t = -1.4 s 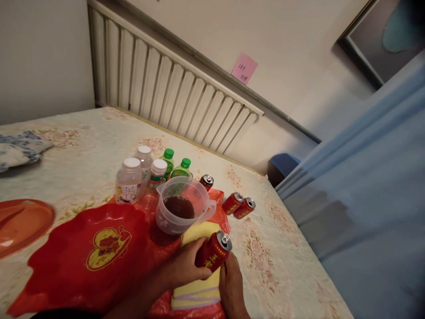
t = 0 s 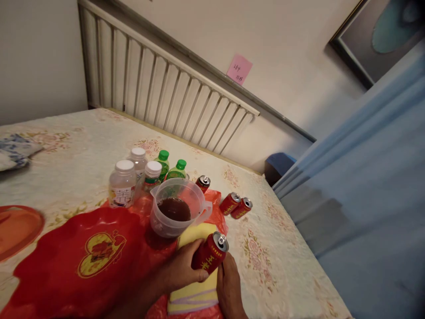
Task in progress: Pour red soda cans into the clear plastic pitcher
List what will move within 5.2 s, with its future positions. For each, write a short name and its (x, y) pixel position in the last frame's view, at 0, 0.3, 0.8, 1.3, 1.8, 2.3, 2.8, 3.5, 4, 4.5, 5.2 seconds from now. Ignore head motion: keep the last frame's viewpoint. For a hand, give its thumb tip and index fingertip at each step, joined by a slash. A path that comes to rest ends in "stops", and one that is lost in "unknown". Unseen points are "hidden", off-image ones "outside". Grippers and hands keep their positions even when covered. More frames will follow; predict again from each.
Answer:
red soda can: (212, 253) (211, 252) (211, 253) (212, 253) (212, 253) (211, 253) (211, 253) (212, 253) (212, 253) (208, 252) (202, 249)
left hand: (203, 279)/(209, 251) (203, 277)/(209, 251) (203, 279)/(209, 252) (203, 279)/(209, 251) (203, 279)/(209, 253) (203, 278)/(209, 252) (203, 278)/(209, 251) (203, 278)/(210, 251) (203, 278)/(210, 251) (202, 277)/(210, 241) (205, 266)/(194, 240)

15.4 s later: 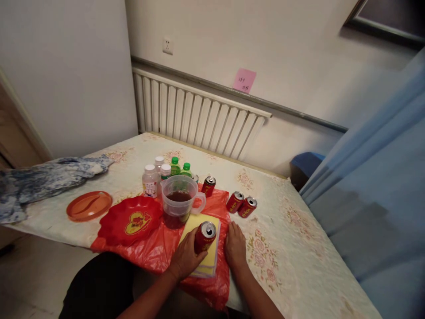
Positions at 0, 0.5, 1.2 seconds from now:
red soda can: (205, 237) (204, 237) (176, 257)
left hand: (203, 250)/(200, 227) (202, 251)/(199, 227) (174, 277)/(170, 246)
right hand: (230, 235)/(227, 223) (231, 237)/(228, 227) (200, 194)/(197, 205)

